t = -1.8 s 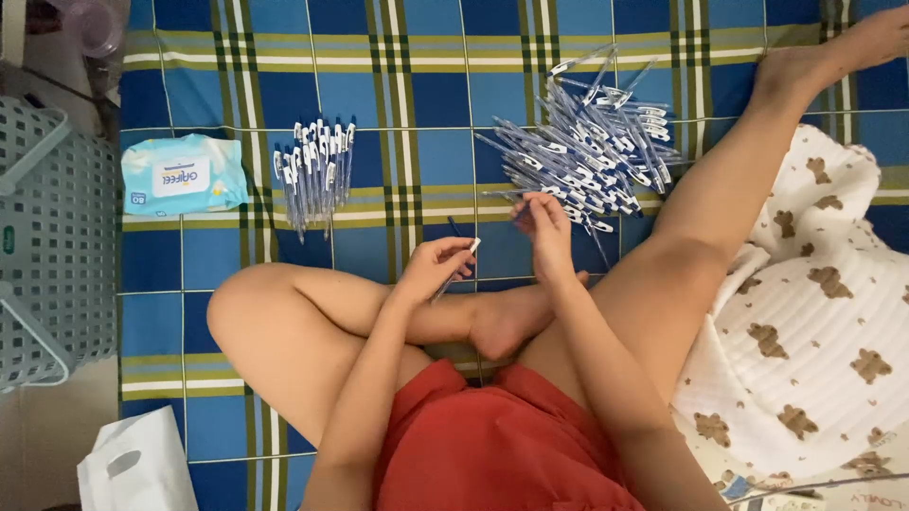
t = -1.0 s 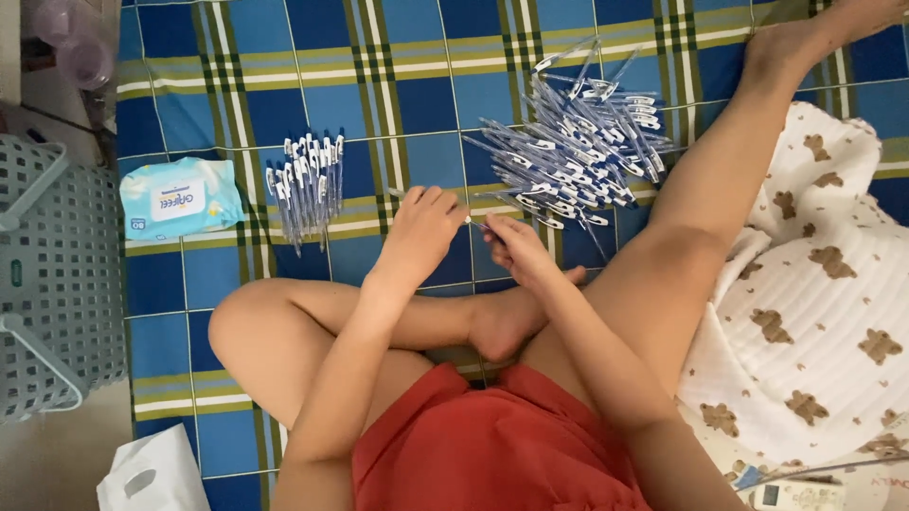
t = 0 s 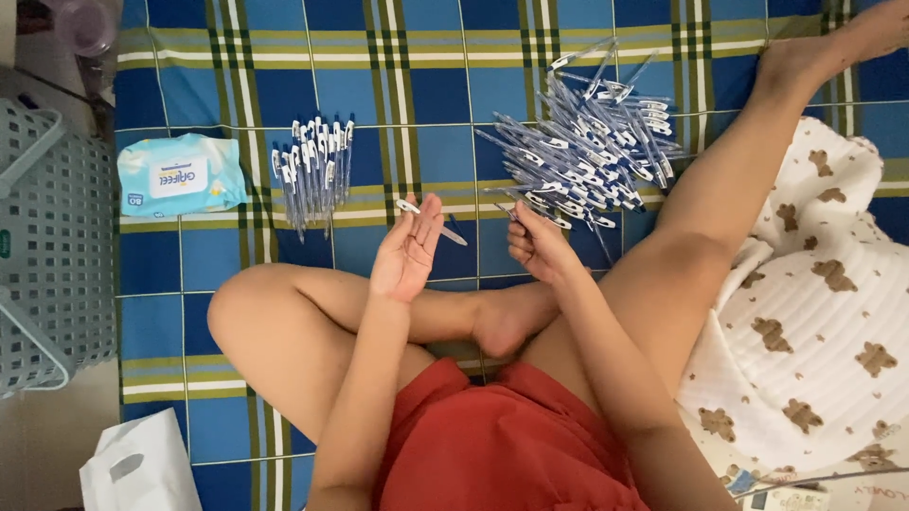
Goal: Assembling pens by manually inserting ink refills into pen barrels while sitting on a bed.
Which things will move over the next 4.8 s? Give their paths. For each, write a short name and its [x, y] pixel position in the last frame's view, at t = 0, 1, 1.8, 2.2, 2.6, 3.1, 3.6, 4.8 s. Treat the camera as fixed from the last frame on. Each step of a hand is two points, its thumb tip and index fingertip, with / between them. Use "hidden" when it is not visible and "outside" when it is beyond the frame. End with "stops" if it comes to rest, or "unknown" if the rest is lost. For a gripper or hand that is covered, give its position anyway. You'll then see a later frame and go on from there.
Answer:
clear pen barrel with white clip: [432, 221] [428, 232] [445, 251] [445, 251] [451, 253] [452, 254] [451, 257] [367, 202]
left hand: [410, 213]/[416, 193] [447, 231]/[452, 221] [464, 249]/[468, 238] [462, 243]/[466, 232] [468, 246]/[473, 236] [468, 249]/[474, 240] [466, 248]/[474, 241] [380, 204]/[370, 187]
right hand: [517, 199]/[515, 217] [519, 214]/[515, 225] [516, 214]/[508, 202] [504, 215]/[500, 207] [488, 220]/[487, 214] [487, 227]/[490, 229] [492, 236]/[483, 226] [543, 197]/[547, 199]

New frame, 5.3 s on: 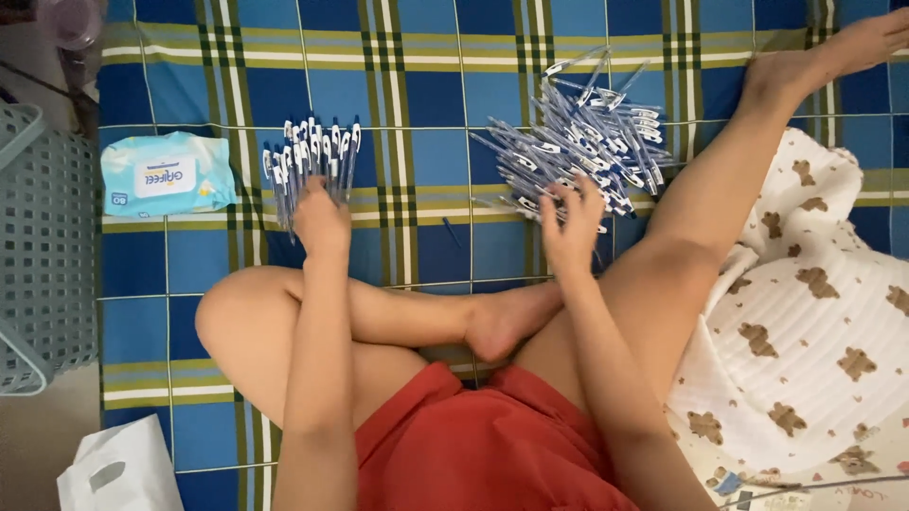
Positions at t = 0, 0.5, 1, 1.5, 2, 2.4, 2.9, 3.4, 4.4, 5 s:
clear pen barrel with white clip: hidden [456, 255] [454, 254] [445, 244] [439, 223] [419, 228] [409, 225] [425, 237] [441, 246] [442, 247]
thin blue ink refill: hidden hidden [487, 222] [507, 225] [486, 226] [499, 220] [499, 220] [494, 223] hidden hidden
left hand: [334, 203]/[319, 186] [458, 261]/[462, 251] [452, 253]/[462, 247] [446, 246]/[456, 236] [442, 217]/[450, 219] [423, 233]/[430, 223] [409, 224]/[419, 212] [429, 239]/[434, 232] [443, 249]/[447, 241] [445, 249]/[449, 243]
right hand: [543, 198]/[551, 189] [481, 227]/[480, 233] [493, 209]/[488, 213] [513, 216]/[507, 212] [488, 222]/[481, 216] [511, 218]/[505, 209] [507, 219]/[503, 208] [511, 218]/[504, 205] [493, 216]/[481, 217] [487, 225]/[477, 219]

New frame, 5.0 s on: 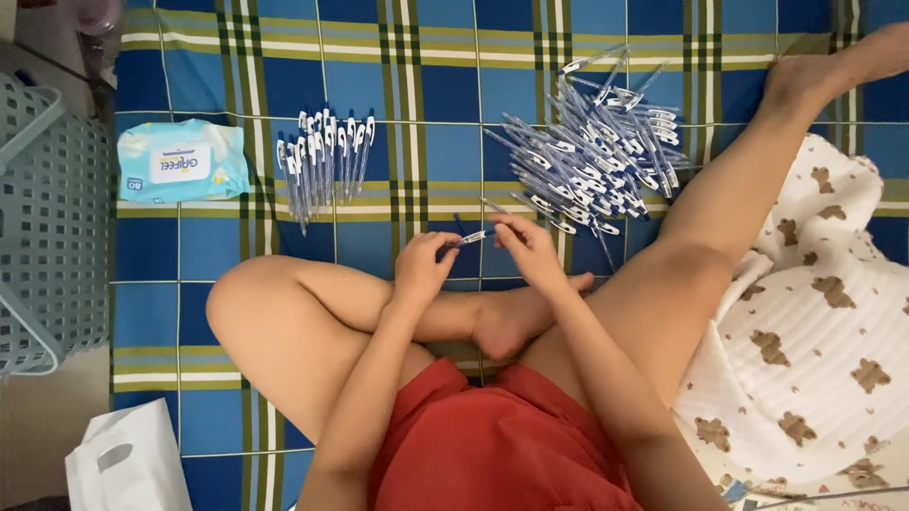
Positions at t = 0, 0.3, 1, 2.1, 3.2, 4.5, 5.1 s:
clear pen barrel with white clip: [453, 246] [453, 246] [344, 162] hidden hidden hidden hidden
clear pen barrel with white clip: hidden hidden hidden [474, 249] [486, 252] [465, 225] [441, 221]
left hand: [456, 247]/[461, 241] [458, 248]/[465, 242] [357, 181]/[346, 163] [478, 256]/[472, 251] [482, 255]/[489, 258] [468, 219]/[467, 218] [441, 225]/[436, 220]
right hand: [500, 224]/[490, 218] [491, 241]/[483, 228] [597, 192]/[603, 179] [494, 223]/[497, 228] [510, 215]/[494, 218] [517, 202]/[496, 220] [538, 194]/[527, 209]

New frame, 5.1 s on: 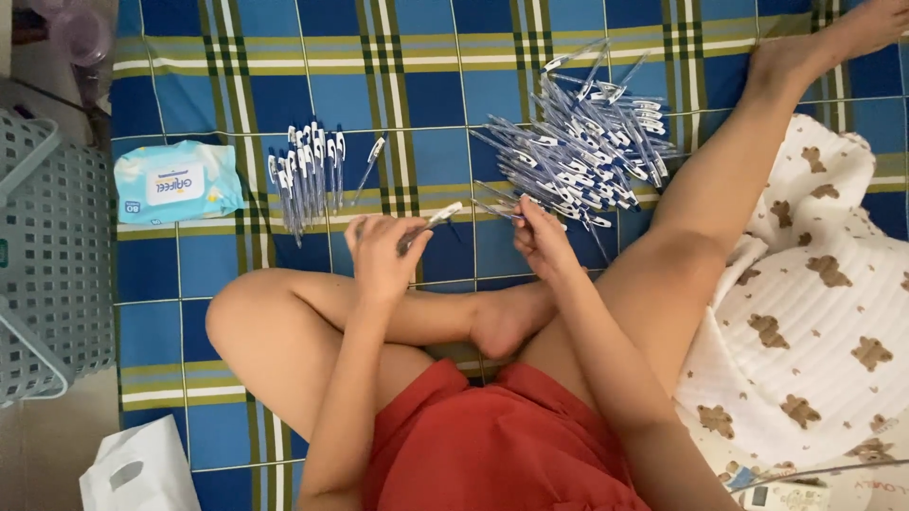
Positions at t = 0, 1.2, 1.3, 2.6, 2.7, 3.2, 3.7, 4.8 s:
clear pen barrel with white clip: [429, 226] [436, 245] [436, 246] [455, 257] [455, 256] [468, 251] [392, 182] hidden
left hand: [429, 230]/[424, 225] [438, 246]/[436, 242] [438, 248]/[436, 245] [458, 258]/[459, 254] [458, 258]/[459, 254] [465, 253]/[462, 248] [383, 199]/[376, 184] [459, 261]/[469, 254]
right hand: [525, 193]/[516, 209] [511, 204]/[507, 218] [508, 207]/[505, 220] [504, 212]/[505, 207] [499, 215]/[499, 210] [491, 220]/[498, 224] [551, 193]/[558, 194] [554, 198]/[552, 195]

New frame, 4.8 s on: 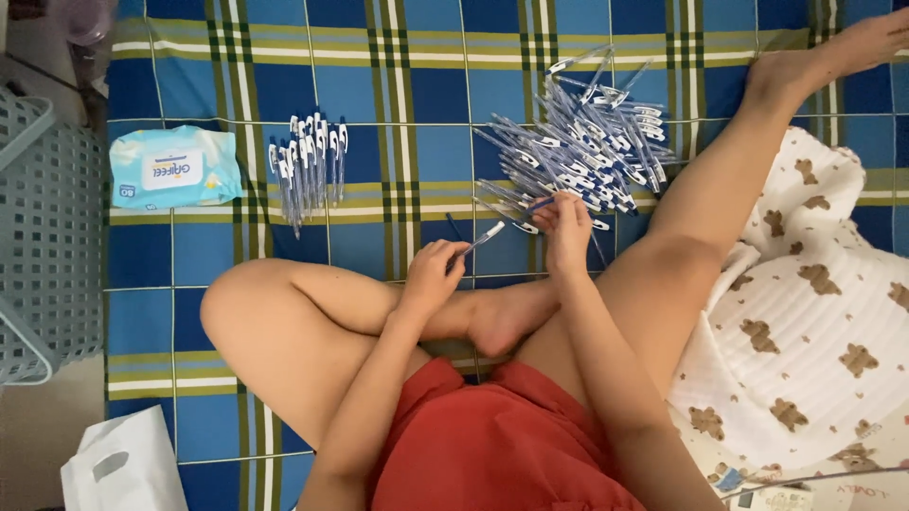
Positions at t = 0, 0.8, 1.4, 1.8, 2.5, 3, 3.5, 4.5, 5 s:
clear pen barrel with white clip: [473, 246] [456, 230] [440, 232] [430, 233] [409, 218] [442, 241] [446, 244] [453, 246] [465, 231]
thin blue ink refill: hidden [497, 227] [517, 212] [526, 216] [525, 215] [504, 224] [498, 227] hidden hidden
left hand: [461, 256]/[470, 249] [448, 234]/[451, 230] [426, 242]/[434, 237] [422, 242]/[431, 236] [416, 231]/[418, 222] [434, 247]/[437, 244] [438, 250]/[442, 246] [444, 256]/[445, 250] [440, 223]/[433, 221]
right hand: [557, 197]/[554, 193] [509, 209]/[497, 221] [539, 197]/[530, 207] [544, 194]/[539, 203] [544, 196]/[538, 206] [538, 195]/[524, 209] [523, 202]/[510, 218] [493, 220]/[492, 205] [504, 213]/[508, 216]

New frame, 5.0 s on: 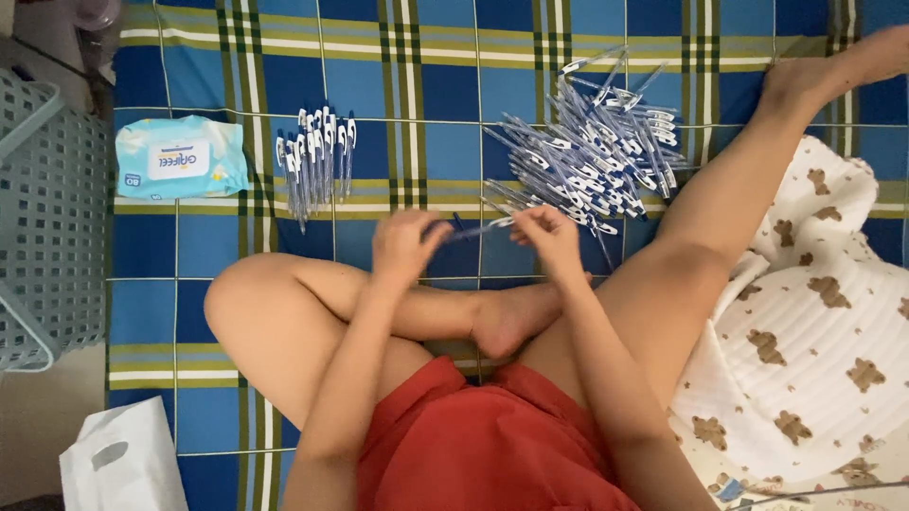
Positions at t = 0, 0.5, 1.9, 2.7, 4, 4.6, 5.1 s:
clear pen barrel with white clip: [474, 230] [358, 160] hidden hidden hidden hidden hidden
clear pen barrel with white clip: hidden hidden [493, 242] [482, 232] [443, 221] [458, 234] [466, 242]
left hand: [449, 221]/[442, 219] [356, 181]/[353, 169] [476, 256]/[484, 254] [466, 232]/[472, 230] [444, 235]/[455, 234] [454, 246]/[451, 243] [456, 253]/[454, 250]
right hand: [514, 213]/[518, 216] [555, 204]/[559, 196] [538, 200]/[521, 201] [520, 221]/[509, 215] [548, 194]/[543, 214] [551, 192]/[538, 217] [564, 194]/[546, 215]

